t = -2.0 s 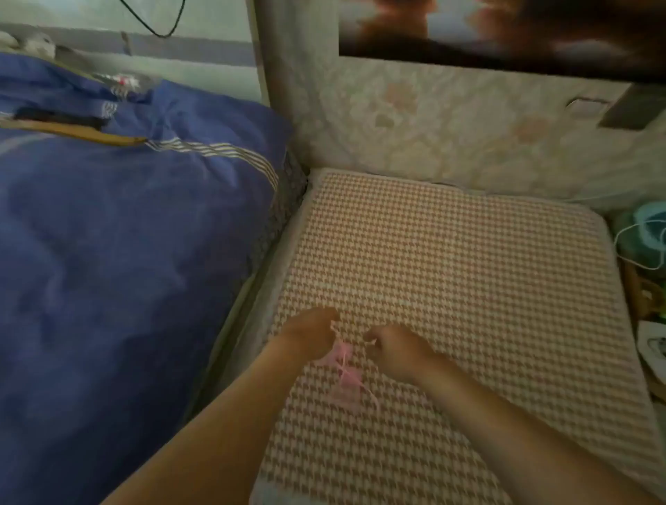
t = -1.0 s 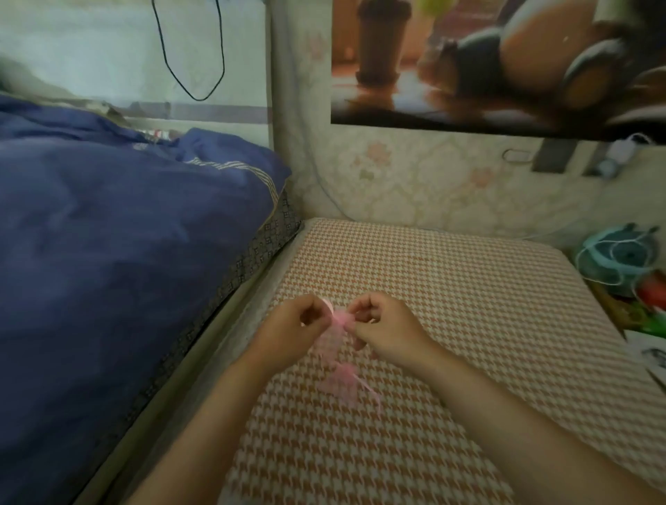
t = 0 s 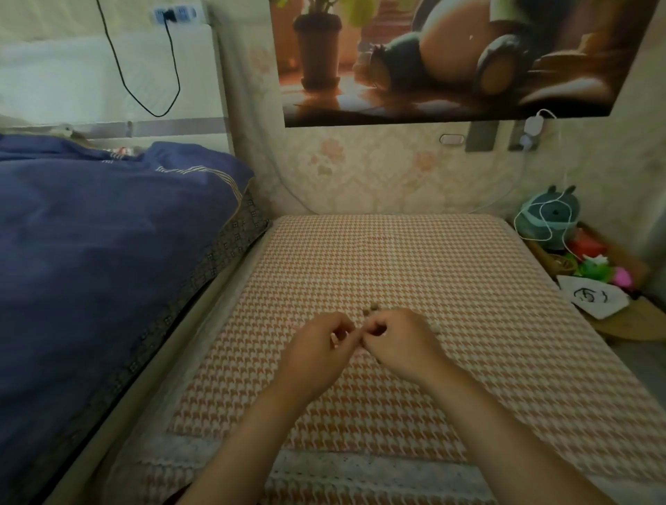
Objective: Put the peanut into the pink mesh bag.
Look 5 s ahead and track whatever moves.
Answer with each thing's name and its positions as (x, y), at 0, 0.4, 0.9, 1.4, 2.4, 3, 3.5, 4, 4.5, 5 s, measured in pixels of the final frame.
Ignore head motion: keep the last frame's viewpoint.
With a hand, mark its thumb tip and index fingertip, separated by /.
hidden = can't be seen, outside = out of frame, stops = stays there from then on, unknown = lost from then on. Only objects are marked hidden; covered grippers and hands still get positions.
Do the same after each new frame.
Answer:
pink mesh drawstring bag: (359, 344) (351, 350) (356, 340) (341, 348) (335, 368) (351, 378) (341, 359) (323, 298) (309, 317) (309, 317)
pink mesh drawstring bag: hidden hidden hidden hidden hidden hidden hidden (314, 344) (321, 350) (337, 349)
left hand: (362, 330)/(360, 335) (342, 337)/(349, 340) (350, 321)/(357, 320) (339, 325)/(352, 333) (345, 338)/(345, 342) (354, 348)/(336, 355) (347, 344)/(348, 333) (308, 343)/(309, 325) (300, 350)/(300, 344) (326, 352)/(321, 335)
right hand: (359, 330)/(359, 346) (350, 330)/(352, 345) (368, 333)/(369, 328) (353, 342)/(352, 340) (346, 363)/(349, 359) (354, 365)/(366, 362) (353, 345)/(357, 349) (343, 296)/(341, 298) (326, 321)/(336, 296) (340, 341)/(335, 325)

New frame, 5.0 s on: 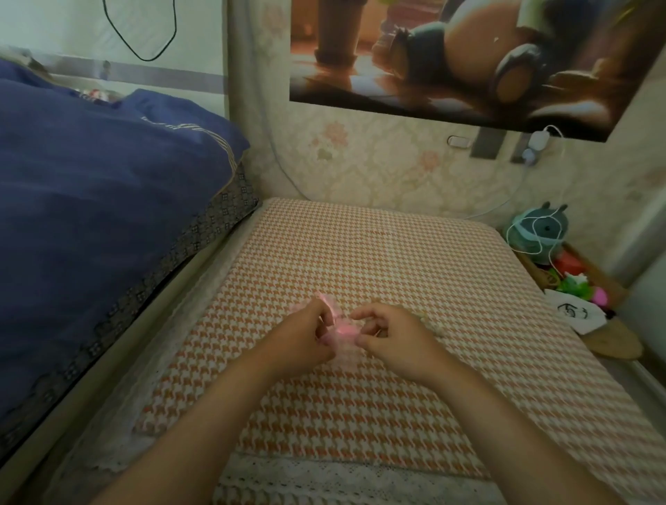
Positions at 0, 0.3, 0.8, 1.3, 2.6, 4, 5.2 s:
pink mesh drawstring bag: (346, 346) (367, 359) (366, 373) (375, 365) (376, 377) (370, 391) (377, 360)
left hand: (333, 348)/(331, 329) (368, 365)/(371, 323) (365, 363)/(365, 332) (363, 341)/(364, 338) (363, 342)/(375, 345) (365, 373)/(356, 372) (381, 331)/(390, 333)
right hand: (353, 337)/(348, 319) (373, 342)/(369, 326) (360, 351)/(360, 346) (371, 334)/(371, 339) (378, 348)/(380, 351) (366, 375)/(372, 367) (390, 348)/(386, 350)

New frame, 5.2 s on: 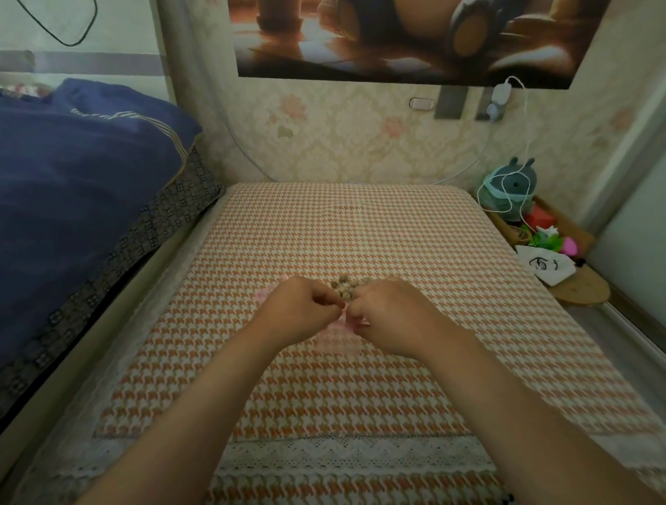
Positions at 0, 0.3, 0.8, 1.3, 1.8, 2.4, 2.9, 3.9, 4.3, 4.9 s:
pink mesh drawstring bag: (336, 335) (340, 326) (352, 320) (350, 326) (348, 328) (362, 322) (361, 323) (382, 318) (395, 320) (394, 321)
peanut: hidden (384, 319) (379, 316) (349, 279) (339, 340) (355, 338) (355, 337) hidden hidden hidden
left hand: (338, 306)/(347, 307) (335, 300)/(342, 297) (343, 304)/(351, 297) (349, 314)/(350, 299) (345, 300)/(353, 298) (367, 302)/(364, 290) (363, 309)/(365, 296) (369, 287)/(373, 280) (361, 307)/(372, 309) (408, 285)/(404, 284)
right hand: (348, 322)/(345, 324) (390, 282)/(382, 266) (382, 319)/(379, 315) (350, 284)/(350, 277) (349, 303)/(346, 307) (397, 310)/(389, 307) (379, 284)/(378, 276) (386, 300)/(382, 302) (395, 299)/(389, 300) (406, 296)/(392, 298)

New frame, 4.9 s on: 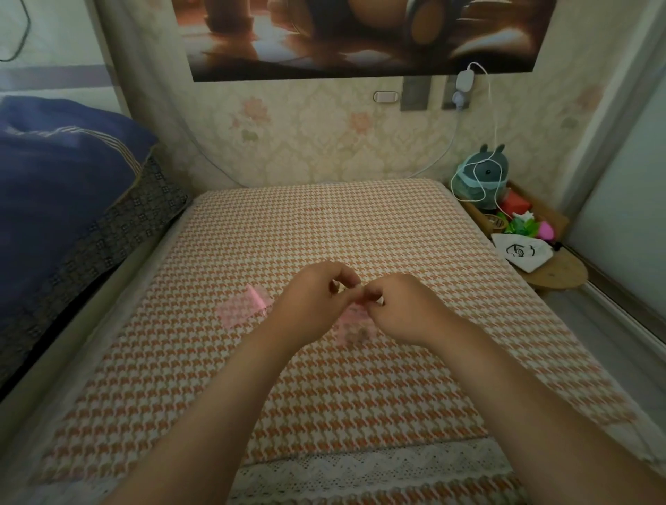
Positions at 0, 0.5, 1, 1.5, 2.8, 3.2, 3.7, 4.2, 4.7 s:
pink mesh drawstring bag: (355, 327) (352, 326) (303, 321) (302, 321) (317, 320) (318, 319) (319, 323) (332, 317) (356, 318)
left hand: (364, 288)/(360, 287) (350, 291)/(342, 309) (295, 306)/(300, 303) (293, 307)/(303, 293) (315, 296)/(317, 284) (315, 299)/(318, 284) (313, 303)/(326, 296) (333, 301)/(342, 289) (339, 313)/(350, 317)
right hand: (365, 299)/(352, 302) (359, 300)/(343, 299) (344, 306)/(331, 305) (341, 316)/(338, 319) (351, 309)/(344, 308) (343, 284)/(341, 281) (309, 295)/(310, 294) (335, 294)/(342, 307) (361, 290)/(370, 308)

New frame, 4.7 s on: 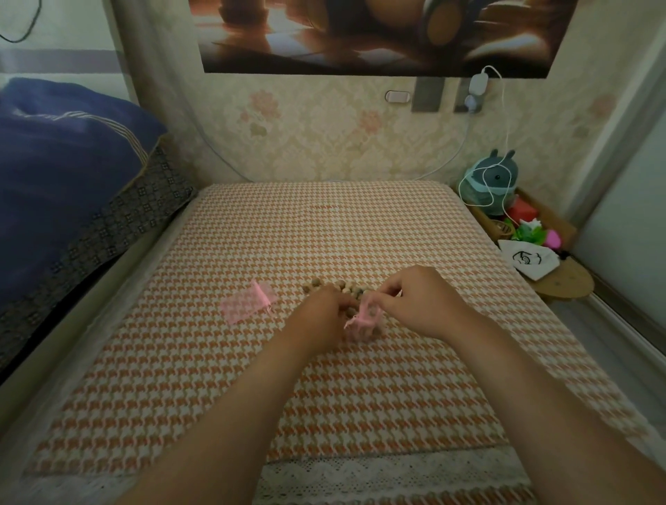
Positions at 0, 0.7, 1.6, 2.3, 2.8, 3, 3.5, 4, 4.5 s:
pink mesh drawstring bag: (364, 320) (367, 321) (356, 312) (319, 320) (327, 329) (326, 326) (322, 318) stops
left hand: (346, 314)/(357, 318) (368, 274)/(366, 268) (345, 293)/(353, 293) (320, 296)/(327, 288) (317, 302)/(332, 293) (317, 299)/(331, 292) (316, 292)/(326, 294) (314, 294)/(325, 290) (306, 295)/(325, 286)
right hand: (370, 291)/(379, 310) (380, 295)/(367, 300) (381, 278)/(368, 276) (350, 294)/(352, 287) (319, 292)/(317, 287) (321, 292)/(321, 292) (349, 297)/(342, 296) (348, 300)/(343, 299) (313, 281)/(312, 277)

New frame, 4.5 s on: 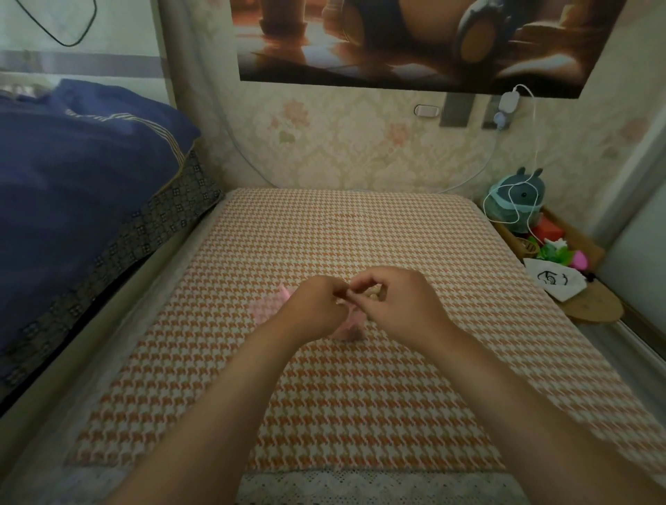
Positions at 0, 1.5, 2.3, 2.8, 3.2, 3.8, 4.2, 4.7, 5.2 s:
pink mesh drawstring bag: (351, 325) (354, 329) (365, 326) (393, 331) (393, 331) (397, 334) (389, 322) (366, 330) (363, 330)
left hand: (340, 304)/(358, 296) (349, 306)/(362, 299) (364, 292)/(369, 290) (370, 325)/(380, 326) (382, 298)/(382, 301) (411, 308)/(408, 302) (374, 297)/(385, 299) (352, 305)/(366, 312) (355, 307)/(368, 297)
right hand: (350, 291)/(349, 286) (365, 280)/(364, 270) (378, 301)/(393, 324) (404, 305)/(397, 317) (408, 304)/(395, 314) (413, 306)/(403, 315) (419, 287)/(402, 289) (411, 310)/(402, 311) (368, 280)/(371, 275)

